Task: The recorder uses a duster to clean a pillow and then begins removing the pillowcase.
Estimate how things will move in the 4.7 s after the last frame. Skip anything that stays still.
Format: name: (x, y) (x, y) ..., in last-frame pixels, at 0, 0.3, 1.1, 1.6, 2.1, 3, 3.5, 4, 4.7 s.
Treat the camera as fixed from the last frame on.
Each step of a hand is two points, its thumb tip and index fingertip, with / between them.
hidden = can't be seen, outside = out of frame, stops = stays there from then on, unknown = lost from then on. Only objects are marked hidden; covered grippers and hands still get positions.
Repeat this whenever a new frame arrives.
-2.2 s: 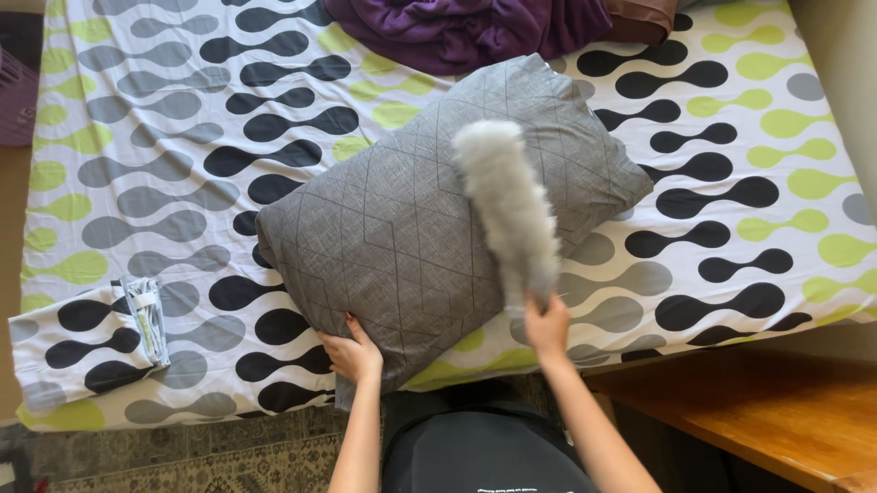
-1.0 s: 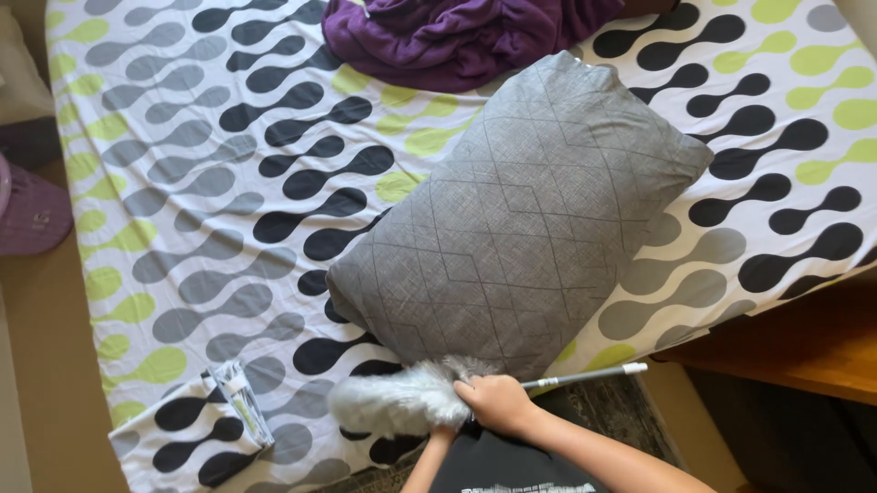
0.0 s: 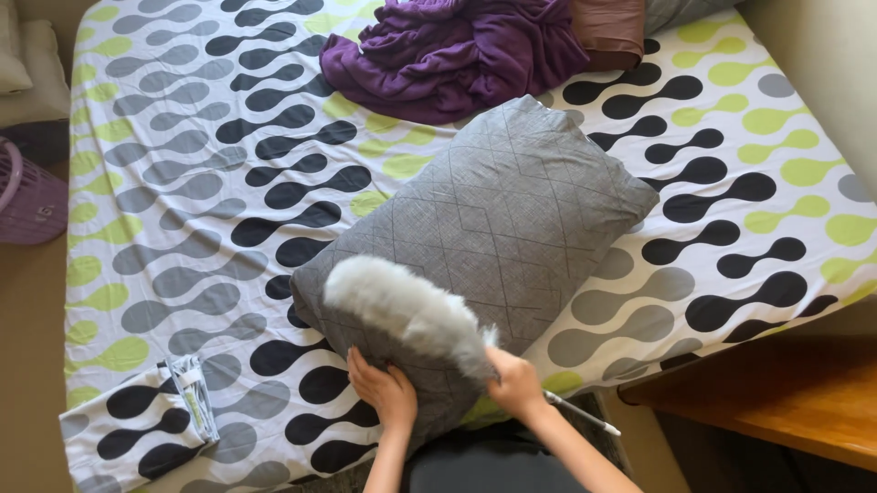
fluffy gray duster: (418, 312) (453, 319) (478, 291) (520, 223) (448, 270) (587, 212) (522, 265) (671, 244) (663, 197)
left hand: (389, 364)/(354, 348) (397, 363)/(372, 342) (402, 360)/(375, 339) (407, 361)/(379, 341) (407, 362)/(379, 343) (402, 365)/(378, 346) (398, 362)/(373, 341) (403, 358)/(378, 334) (416, 317)/(386, 297)
right hand: (495, 370)/(485, 340) (528, 378)/(518, 347) (561, 345)/(552, 326) (578, 270)/(574, 264) (515, 322)/(506, 305) (603, 279)/(599, 280) (577, 319)/(574, 313) (653, 302)/(659, 301) (656, 255)/(665, 254)

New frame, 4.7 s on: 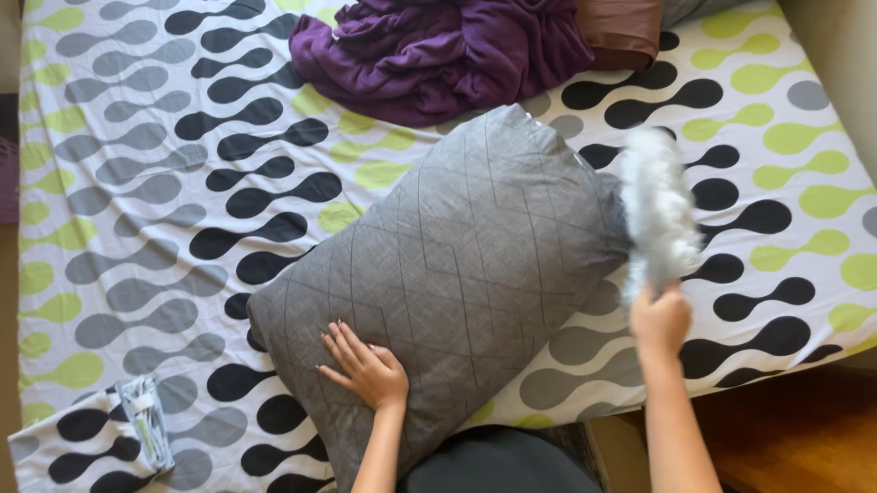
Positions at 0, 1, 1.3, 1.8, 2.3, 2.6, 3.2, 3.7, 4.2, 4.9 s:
fluffy gray duster: (662, 216) (541, 155) (455, 233) (312, 314) (498, 347) (286, 309) (324, 308) (266, 263) (420, 244) (499, 281)
left hand: (372, 343)/(339, 321) (379, 353)/(347, 332) (385, 354)/(356, 330) (388, 362)/(403, 356) (432, 402)/(420, 370) (303, 374)/(297, 374) (304, 378)/(299, 375) (281, 336)/(277, 341) (397, 352)/(403, 337) (401, 344)/(403, 319)
right hand: (646, 284)/(657, 281) (589, 223)/(586, 200) (504, 296)/(493, 266) (402, 429)/(402, 399) (492, 388)/(500, 389) (510, 396)/(504, 387) (479, 397)/(478, 384) (472, 391)/(469, 381) (386, 406)/(384, 406) (434, 402)/(439, 392)

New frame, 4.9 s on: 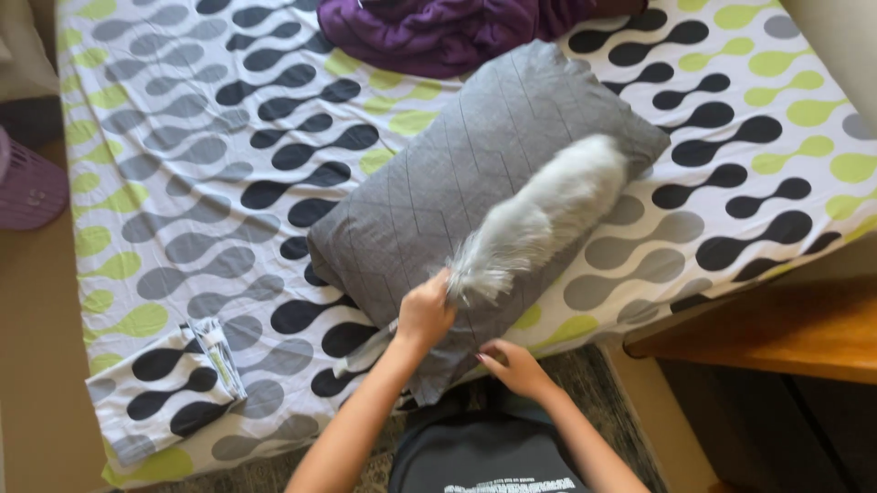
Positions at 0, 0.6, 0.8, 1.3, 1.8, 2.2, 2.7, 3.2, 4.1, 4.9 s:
fluffy gray duster: (534, 223) (340, 232) (390, 208) (500, 177) (394, 360) (514, 254) (480, 299) (594, 158) (577, 158) (518, 212)
left hand: (449, 296)/(449, 272) (352, 277)/(350, 289) (405, 295)/(410, 293) (539, 308)/(522, 291) (413, 284)/(384, 269) (413, 298)/(386, 282) (421, 293)/(384, 286) (416, 301)/(388, 286) (421, 303)/(394, 292) (422, 303)/(397, 287)
right hand: (481, 359)/(483, 353) (512, 322)/(508, 317) (518, 308)/(509, 315) (511, 269)/(515, 256) (494, 349)/(471, 326) (586, 286)/(581, 269) (563, 297)/(557, 277) (614, 220)/(615, 229) (595, 224)/(597, 222) (545, 287)/(550, 270)

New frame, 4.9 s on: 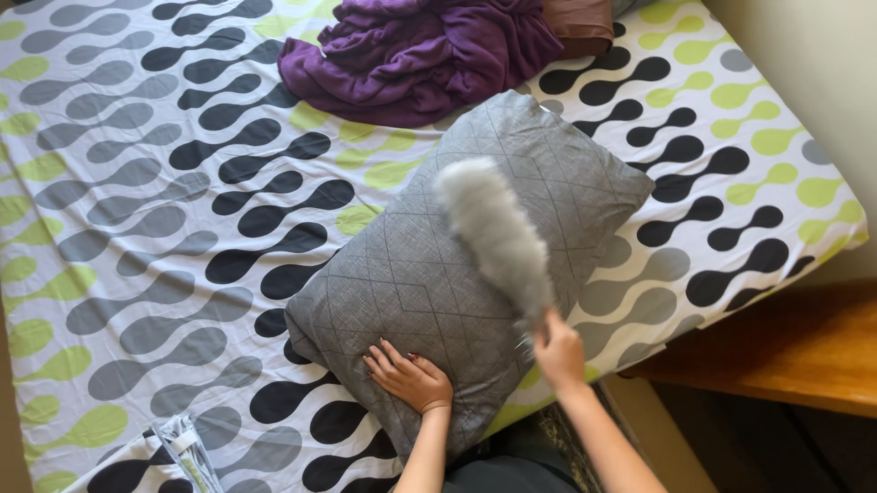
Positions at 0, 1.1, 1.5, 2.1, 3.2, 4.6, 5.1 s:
fluffy gray duster: (503, 244) (647, 196) (507, 322) (475, 329) (451, 293) (501, 312) (628, 208)
left hand: (413, 355)/(383, 341) (429, 349)/(400, 339) (433, 353)/(399, 344) (493, 342)/(405, 350) (482, 355)/(389, 357) (488, 352)/(405, 344) (499, 355)/(417, 356)
right hand: (538, 322)/(541, 302) (638, 266)/(631, 278) (587, 326)/(580, 319) (552, 376)/(543, 358) (520, 339)/(515, 330) (595, 321)/(579, 300) (640, 271)/(644, 260)

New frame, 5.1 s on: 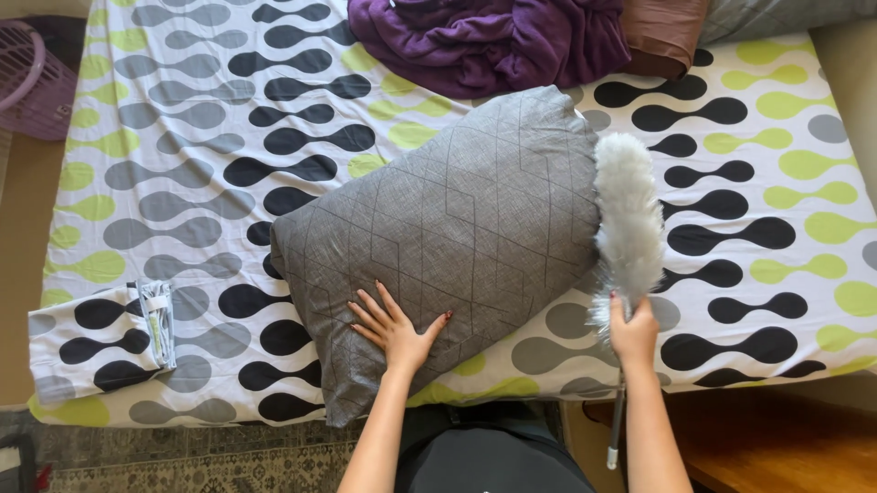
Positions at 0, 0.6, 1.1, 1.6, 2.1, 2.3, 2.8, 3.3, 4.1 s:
fluffy gray duster: (629, 230) (484, 233) (338, 297) (253, 329) (305, 322) (320, 360) (365, 322) (503, 254) (689, 156)
left hand: (448, 316)/(375, 284) (410, 337)/(376, 299) (285, 365)/(293, 359) (354, 369)/(355, 355) (346, 352)/(368, 366) (358, 362)/(370, 376) (361, 354)/(373, 369) (338, 331)/(337, 340) (467, 268)/(449, 235)
right hand: (616, 295)/(629, 288) (475, 316)/(486, 302) (411, 343)/(392, 307) (330, 357)/(303, 315) (362, 378)/(365, 342) (388, 387)/(381, 359) (418, 387)/(415, 370) (536, 316)/(541, 309) (652, 198)/(642, 214)

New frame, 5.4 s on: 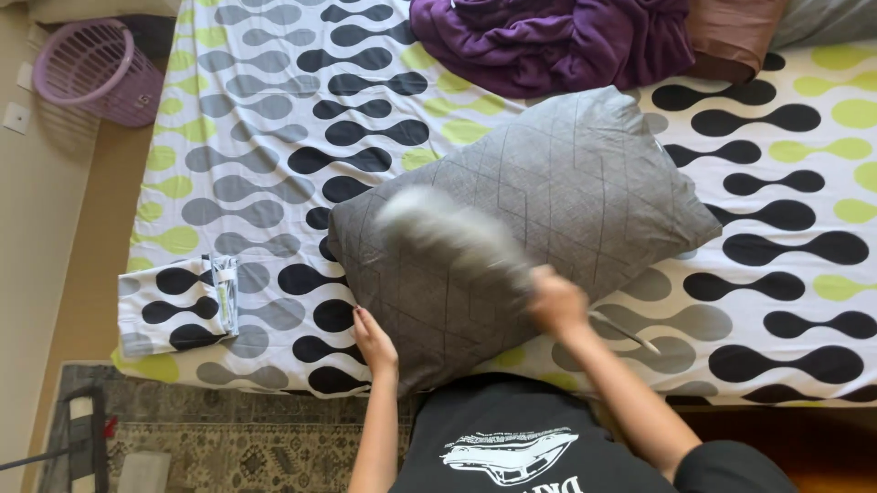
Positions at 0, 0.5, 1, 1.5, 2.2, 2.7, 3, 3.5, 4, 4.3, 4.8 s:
fluffy gray duster: (463, 246) (715, 250) (402, 188) (258, 203) (281, 225) (285, 233) stops
pillow in gray pillowcase: (518, 230) (518, 230) (518, 230) (518, 230) (518, 230) (518, 230) (518, 230) (463, 220) (495, 207) (493, 225) (488, 249)
left hand: (361, 312)/(354, 306) (418, 299)/(388, 273) (432, 298)/(434, 285) (266, 289)/(246, 284) (306, 280)/(269, 267) (388, 290)/(343, 271) (376, 290)/(337, 275) (358, 303)/(322, 296) (421, 214)/(414, 224) (563, 220)/(540, 231) (598, 260)/(587, 268)
right hand: (540, 280)/(541, 281) (663, 301)/(671, 309) (434, 311)/(426, 272) (430, 295)/(449, 263) (424, 294)/(436, 263) (524, 289)/(530, 272) (603, 230)/(613, 216) (623, 217)/(633, 226) (528, 281)/(546, 276) (571, 276)/(582, 271) (627, 283)/(651, 303)

